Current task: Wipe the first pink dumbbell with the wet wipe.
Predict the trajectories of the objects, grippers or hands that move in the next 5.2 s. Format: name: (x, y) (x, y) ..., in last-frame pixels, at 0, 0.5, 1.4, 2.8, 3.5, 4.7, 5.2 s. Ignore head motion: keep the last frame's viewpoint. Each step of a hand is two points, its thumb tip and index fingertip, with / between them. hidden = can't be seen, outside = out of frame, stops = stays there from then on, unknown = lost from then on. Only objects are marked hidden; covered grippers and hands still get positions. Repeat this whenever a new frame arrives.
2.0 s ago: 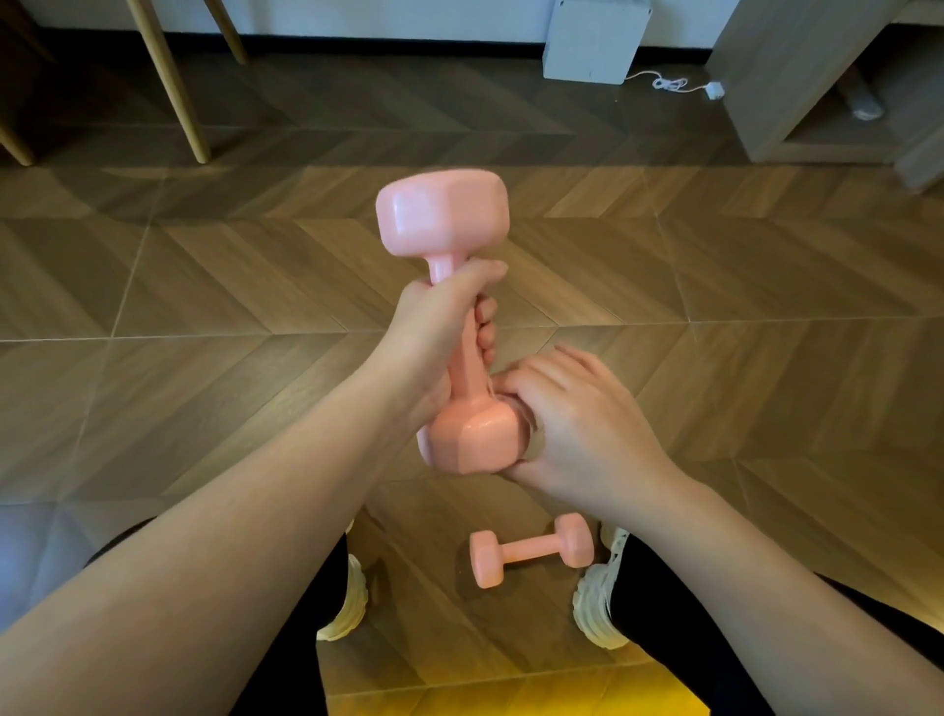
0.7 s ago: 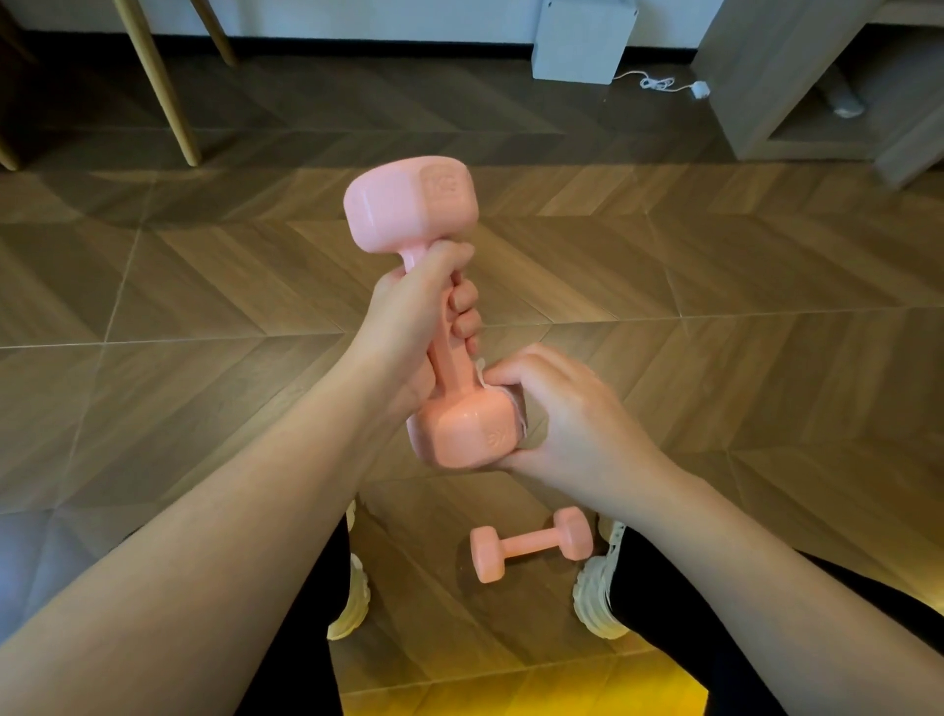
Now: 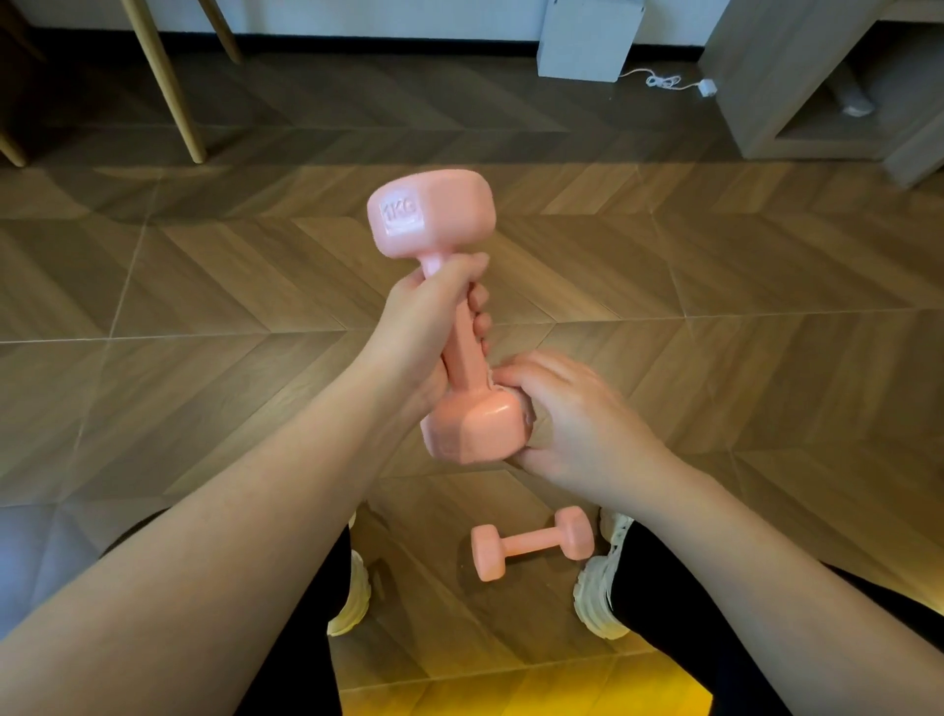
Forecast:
pink dumbbell: (456, 320) (460, 327) (473, 301) (466, 314) (466, 324) (464, 322) (468, 341)
white wet wipe: (522, 403) (519, 410) (543, 380) (534, 390) hidden hidden (521, 376)
left hand: (489, 264)/(476, 281) (504, 262)/(477, 291) (508, 244)/(500, 258) (497, 254)/(486, 272) (512, 264)/(486, 294) (510, 254)/(489, 282) (503, 276)/(500, 284)
right hand: (500, 449)/(487, 385) (489, 455)/(494, 395) (511, 430)/(519, 363) (514, 433)/(517, 376) (493, 452)/(482, 384) (487, 483)/(477, 385) (542, 360)/(522, 374)

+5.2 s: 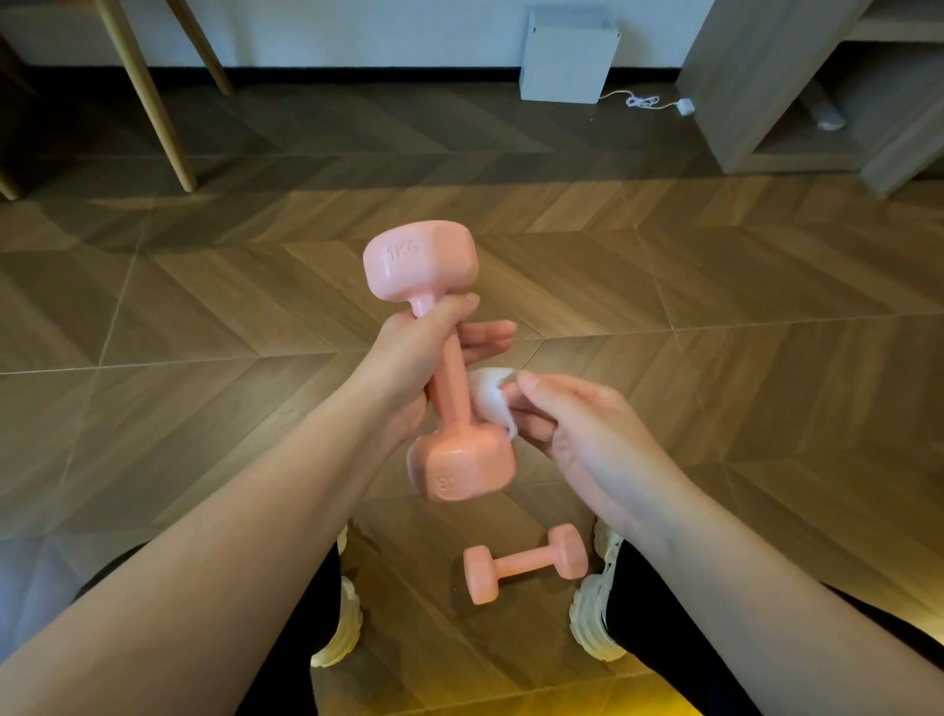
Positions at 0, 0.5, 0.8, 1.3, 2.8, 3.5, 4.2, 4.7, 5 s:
pink dumbbell: (444, 365) (474, 379) (494, 370) (559, 298) (592, 283) (606, 264) (606, 285) (612, 280) (615, 283)
white wet wipe: (494, 399) (481, 424) (495, 416) (529, 340) (546, 312) (575, 295) (650, 280) (656, 274) (668, 274)
left hand: (477, 300)/(475, 308) (513, 312)/(512, 322) (496, 308)/(513, 347) (501, 336)/(515, 347) (492, 293)/(519, 299) (525, 315)/(516, 283) (553, 373)/(533, 264) (560, 366)/(533, 261) (530, 302)/(561, 324)
right hand: (516, 382)/(495, 397) (451, 418)/(461, 424) (466, 413)/(460, 410) (503, 332)/(496, 320) (524, 300)/(516, 295) (564, 273)/(545, 267) (641, 240)/(621, 240) (653, 242)/(622, 238) (660, 243)/(637, 226)

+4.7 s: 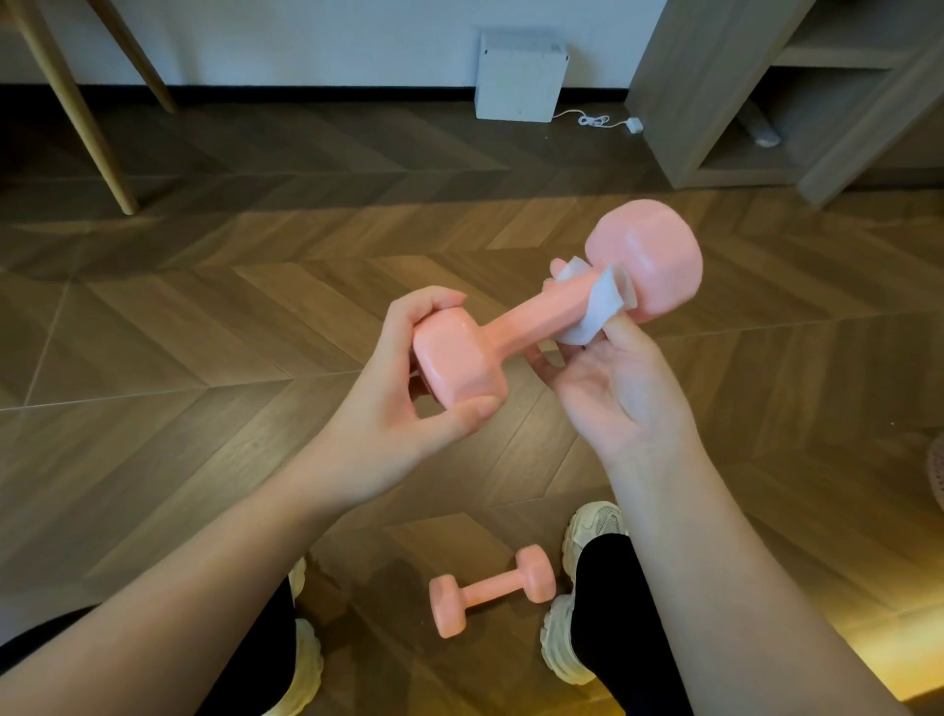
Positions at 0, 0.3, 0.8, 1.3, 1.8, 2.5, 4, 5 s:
white wet wipe: (594, 303) (607, 302) (594, 303) (604, 299) (610, 293) (597, 303) (575, 300) (537, 301)
left hand: (497, 404)/(465, 296) (463, 340)/(503, 355) (491, 395)/(456, 302) (467, 349)/(485, 348) (491, 419)/(445, 270) (506, 421)/(450, 289) (488, 391)/(457, 318) (489, 393)/(457, 325)
right hand: (587, 272)/(562, 265) (595, 273)/(575, 253) (591, 274)/(564, 277) (601, 273)/(573, 260) (608, 271)/(584, 262) (592, 280)/(573, 274) (572, 288)/(549, 282) (552, 293)/(532, 283)

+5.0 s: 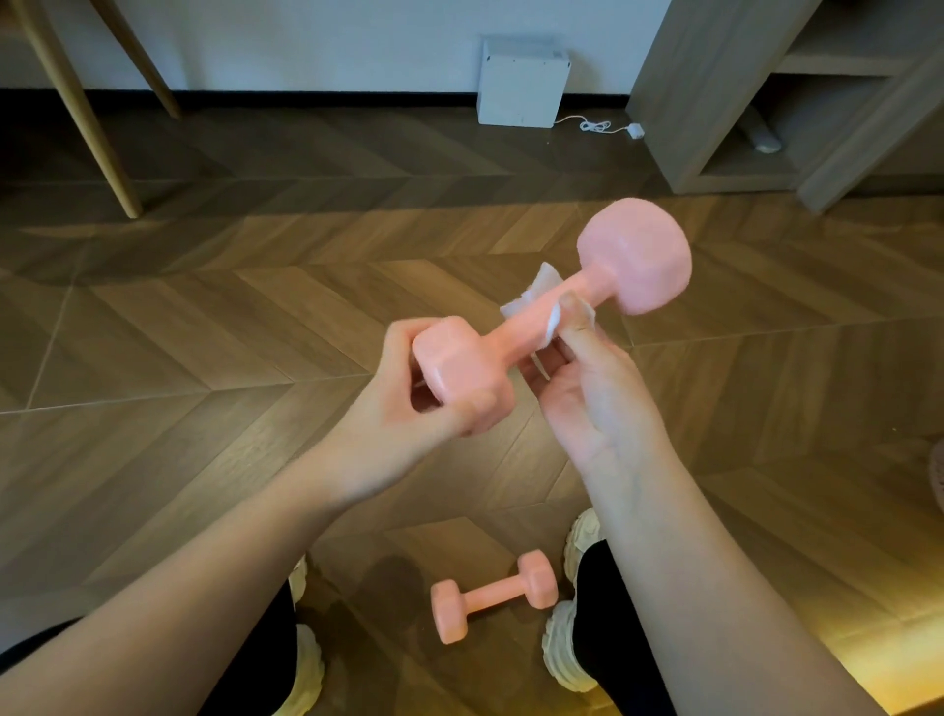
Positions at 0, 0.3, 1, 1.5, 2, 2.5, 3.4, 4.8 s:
pink dumbbell: (547, 316) (549, 324) (540, 332) (539, 337) (535, 343) (541, 344) (537, 349) (522, 312)
white wet wipe: (543, 307) (568, 311) (559, 316) (550, 327) (544, 335) (544, 335) (533, 345) (514, 316)
left hand: (495, 399)/(463, 330) (503, 417)/(446, 293) (494, 395)/(461, 308) (487, 426)/(472, 299) (481, 396)/(448, 304) (471, 360)/(453, 310) (481, 374)/(463, 348) (469, 407)/(435, 300)
right hand: (558, 300)/(537, 289) (582, 300)/(565, 290) (569, 305)/(555, 301) (565, 316)/(551, 314) (555, 329)/(551, 328) (554, 330)/(548, 331) (536, 342)/(532, 341) (513, 323)/(497, 308)

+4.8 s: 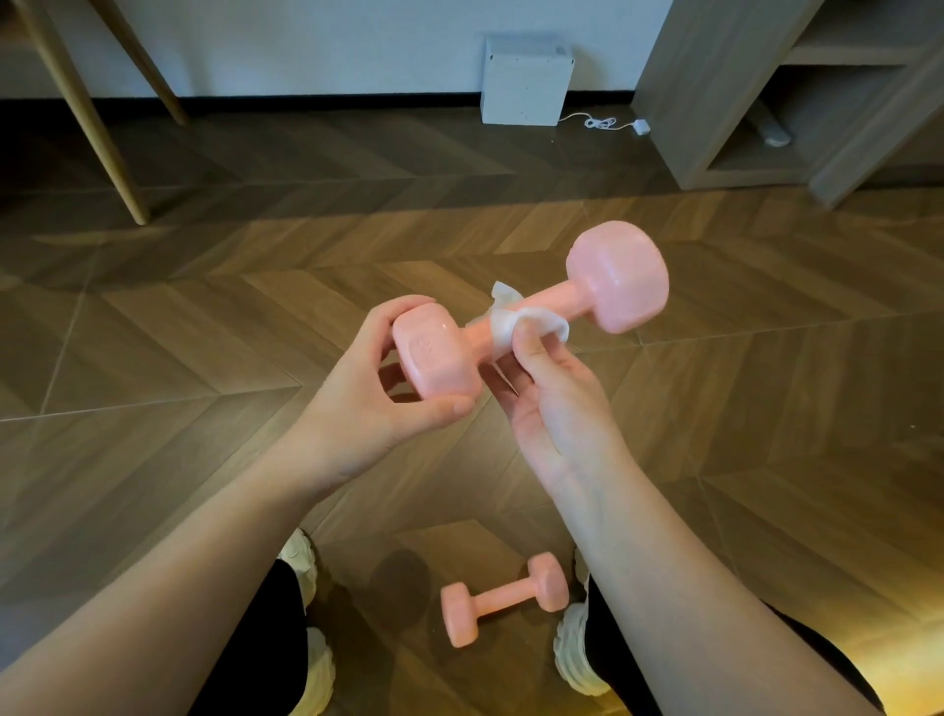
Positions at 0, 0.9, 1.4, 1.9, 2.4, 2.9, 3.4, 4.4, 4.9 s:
pink dumbbell: (528, 314) (537, 308) (534, 330) (530, 298) (531, 326) (532, 330) (525, 342) (525, 342) (518, 357)
white wet wipe: (521, 319) (510, 321) (564, 312) (504, 322) (558, 299) (509, 345) (518, 341) (549, 307) (541, 325)
left hand: (476, 411)/(440, 304) (487, 415)/(447, 320) (479, 427)/(453, 315) (439, 351)/(474, 354) (457, 376)/(467, 364) (476, 415)/(443, 354) (494, 431)/(444, 342) (461, 376)/(494, 395) (471, 406)/(479, 403)
right hand: (519, 325)/(503, 311) (501, 329)/(499, 314) (570, 299)/(552, 301) (492, 326)/(481, 301) (548, 299)/(540, 289) (492, 339)/(487, 334) (508, 330)/(505, 332) (544, 298)/(529, 301) (534, 315)/(521, 324)

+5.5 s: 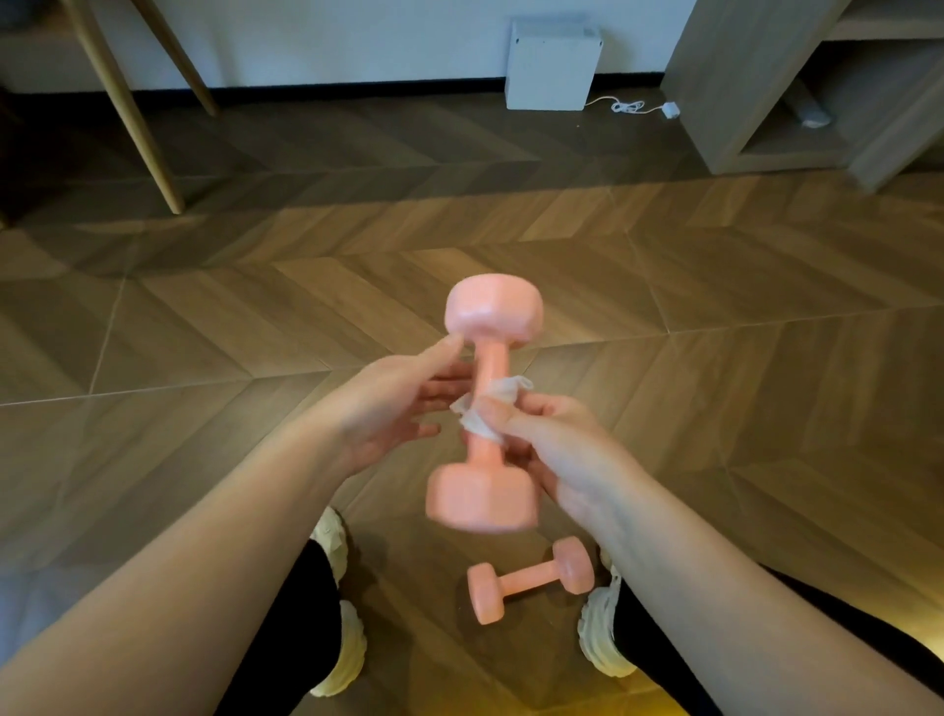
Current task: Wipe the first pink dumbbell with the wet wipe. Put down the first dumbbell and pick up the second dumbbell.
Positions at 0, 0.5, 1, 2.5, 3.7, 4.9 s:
pink dumbbell: (488, 402) (445, 418) (406, 415) stops
pink dumbbell: (531, 579) (531, 579) (531, 579) (531, 579) (530, 576) (454, 399)
white wet wipe: (490, 407) (462, 446) (524, 410) (494, 427) (562, 490) (582, 348)
left hand: (465, 336)/(481, 372) (447, 361)/(454, 380) (414, 383)/(413, 395) (414, 394)/(411, 399) (529, 546)/(522, 531) (504, 403)/(472, 398)
right hand: (472, 407)/(468, 407) (443, 455)/(450, 452) (517, 406)/(519, 403) (491, 422)/(493, 423) (562, 487)/(562, 486) (578, 350)/(573, 348)

